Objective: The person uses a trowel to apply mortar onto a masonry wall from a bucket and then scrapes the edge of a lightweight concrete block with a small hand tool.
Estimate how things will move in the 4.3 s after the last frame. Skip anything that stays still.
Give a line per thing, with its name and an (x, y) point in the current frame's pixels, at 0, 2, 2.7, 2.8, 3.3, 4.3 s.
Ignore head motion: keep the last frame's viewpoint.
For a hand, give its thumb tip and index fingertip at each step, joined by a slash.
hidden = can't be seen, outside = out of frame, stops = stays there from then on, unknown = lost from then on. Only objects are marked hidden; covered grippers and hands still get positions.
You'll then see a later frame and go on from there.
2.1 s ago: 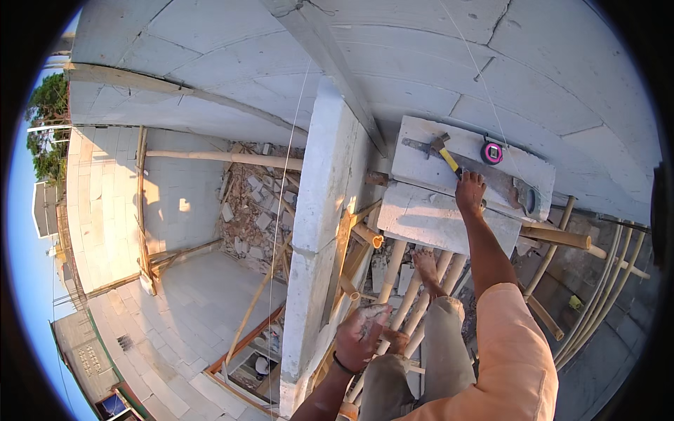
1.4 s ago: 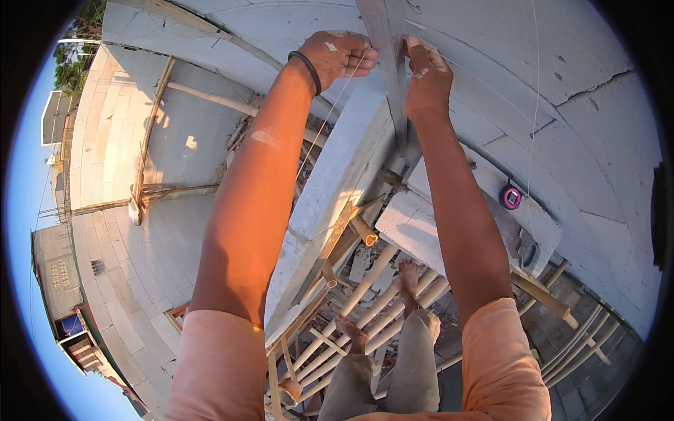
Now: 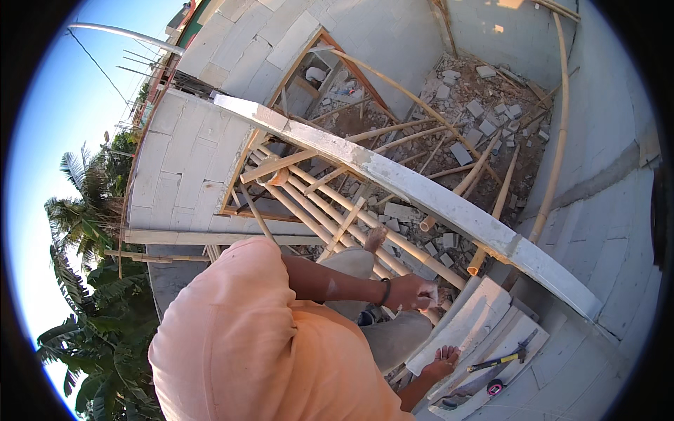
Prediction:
left hand: (434, 305)/(428, 304) (307, 138)/(315, 143) (290, 119)/(292, 117) (325, 111)/(332, 107) (554, 275)/(557, 271) (610, 330)/(608, 326)
right hand: (460, 352)/(456, 347) (444, 267)/(444, 268) (441, 311)/(442, 305) (456, 348)/(458, 341) (522, 369)/(520, 362) (603, 351)/(602, 345)

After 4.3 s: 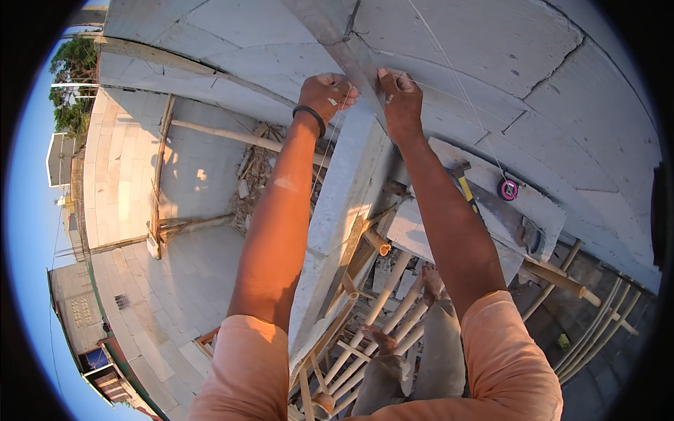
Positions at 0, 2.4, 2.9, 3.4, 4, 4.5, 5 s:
left hand: (351, 82)/(352, 86) (350, 400)/(353, 398) (339, 410)/(353, 402) outside/(357, 417) (359, 409)/(362, 407) (352, 410)/(354, 410) (335, 405)/(340, 402)
right hand: (384, 71)/(379, 78) (333, 349)/(339, 344) (323, 344)/(326, 339) (351, 317)/(356, 314) (317, 372)/(322, 370) (323, 396)/(328, 393) (304, 411)/(309, 410)

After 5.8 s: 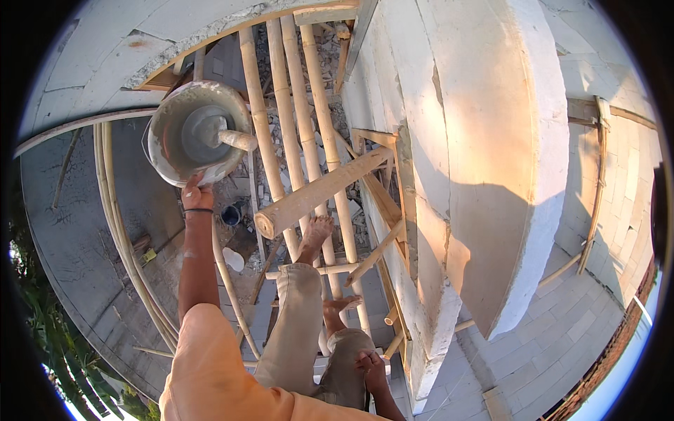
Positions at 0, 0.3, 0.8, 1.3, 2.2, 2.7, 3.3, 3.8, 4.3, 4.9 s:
mortar bucket: (200, 134) (119, 257) outside outside (378, 381) (367, 354) (389, 402) (364, 357) (196, 269) (152, 207)
wooden-handled trowel: (224, 136) (154, 233) (319, 348) (407, 396) (426, 317) (411, 305) (417, 321) (474, 315) outside outside
left hand: (199, 175)/(195, 168) (145, 278)/(134, 262) (262, 359)/(254, 341) (356, 369)/(348, 362) (339, 295)/(334, 289) (314, 262)/(314, 256) (318, 280)/(309, 274) (287, 267)/(283, 256) (250, 277)/(250, 257) (228, 264)/(231, 246)
right hand: (362, 355)/(358, 354) (369, 357)/(365, 355) (396, 420)/(408, 406) (413, 412)/(430, 401) (415, 378)/(438, 368) (393, 363)/(397, 357) (392, 366)/(393, 360) (432, 366)/(425, 359) unknown

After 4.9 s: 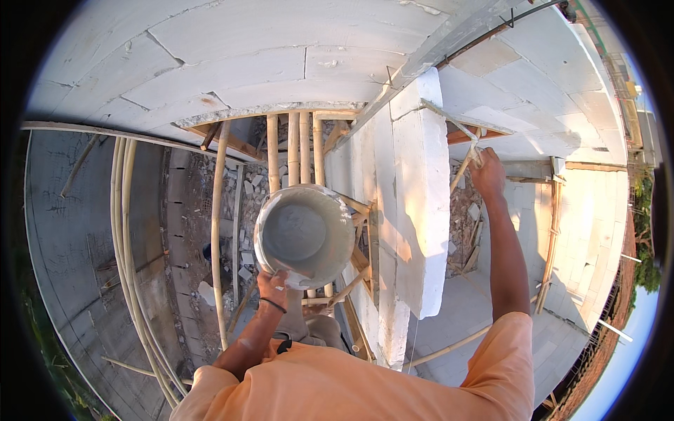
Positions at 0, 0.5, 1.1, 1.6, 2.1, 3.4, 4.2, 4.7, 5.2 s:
mortar bucket: (304, 236) (306, 234) (310, 233) (318, 235) (317, 236) (319, 236) (321, 237) (328, 241) (341, 270)
wooden-handled trowel: (457, 126) (456, 124) (456, 134) (460, 131) (452, 116) (465, 124) (465, 153) (465, 171) (393, 296)
left hand: (282, 271)/(283, 263) (285, 272)/(283, 257) (287, 271)/(285, 257) (293, 270)/(292, 259) (294, 271)/(292, 256) (294, 269)/(294, 258) (298, 271)/(299, 262) (304, 274)/(303, 260) (318, 295)/(319, 288)
right hand: (472, 162)/(479, 158) (475, 145)/(473, 152) (479, 151)/(477, 161) (474, 153)/(477, 162) (468, 134)/(475, 136) (484, 147)/(490, 145) (484, 166)/(494, 179) (483, 187)/(485, 201) (396, 327)/(402, 326)

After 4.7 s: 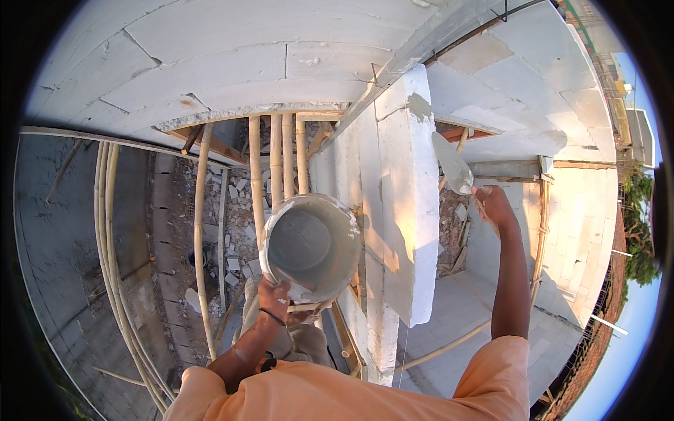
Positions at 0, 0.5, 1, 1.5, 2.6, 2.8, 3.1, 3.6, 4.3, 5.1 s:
mortar bucket: (311, 247) (326, 278) (340, 300) (328, 300) (329, 302) (347, 311) (350, 310) (332, 226) (276, 210) (287, 223)
wooden-handled trowel: (455, 171) (381, 304) (387, 227) (391, 206) (392, 326) (378, 355) (377, 334) (349, 236) (378, 151) (378, 146)
left hand: (286, 283)/(285, 269) (302, 305)/(303, 297) (317, 320)/(314, 316) (306, 322)/(300, 312) (304, 324)/(302, 318) (314, 325)/(309, 323) (321, 329)/(316, 324) (307, 257)/(304, 250) (259, 244)/(257, 233) (268, 259)/(266, 249)
right hand: (475, 188)/(476, 203) (386, 337)/(392, 335) (373, 259)/(382, 258) (369, 232)/(375, 235) (381, 360)/(386, 356) (375, 379)/(384, 371) (384, 361)/(394, 352) (353, 275)/(362, 268) (367, 169)/(365, 168) (369, 161)/(364, 164)

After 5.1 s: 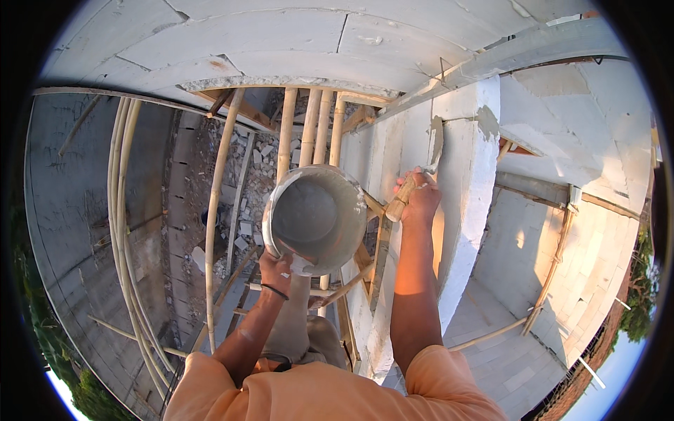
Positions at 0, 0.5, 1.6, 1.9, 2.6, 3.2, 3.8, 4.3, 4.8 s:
mortar bucket: (315, 219) (317, 231) (364, 187) (350, 171) (333, 201) (331, 205) (324, 208) (326, 209) (328, 214)
wooden-handled trowel: (432, 155) (448, 215) (403, 200) (447, 158) (445, 149) (452, 162) (451, 171) (447, 160) (441, 163)
left hand: (288, 255)/(286, 244) (289, 268)/(289, 257) (333, 215)/(338, 204) (321, 202)/(323, 193) (303, 232)/(305, 222) (302, 238)/(303, 226) (294, 241)/(296, 230) (297, 244)/(300, 230) (298, 248)/(300, 237)
right hand: (419, 170)/(413, 171) (432, 252)/(426, 241) (386, 238)/(392, 232) (420, 187)/(421, 177) (420, 176)/(420, 172) (428, 189)/(429, 185) (436, 200)/(431, 190) (432, 181)/(424, 180) (428, 185)/(423, 183)

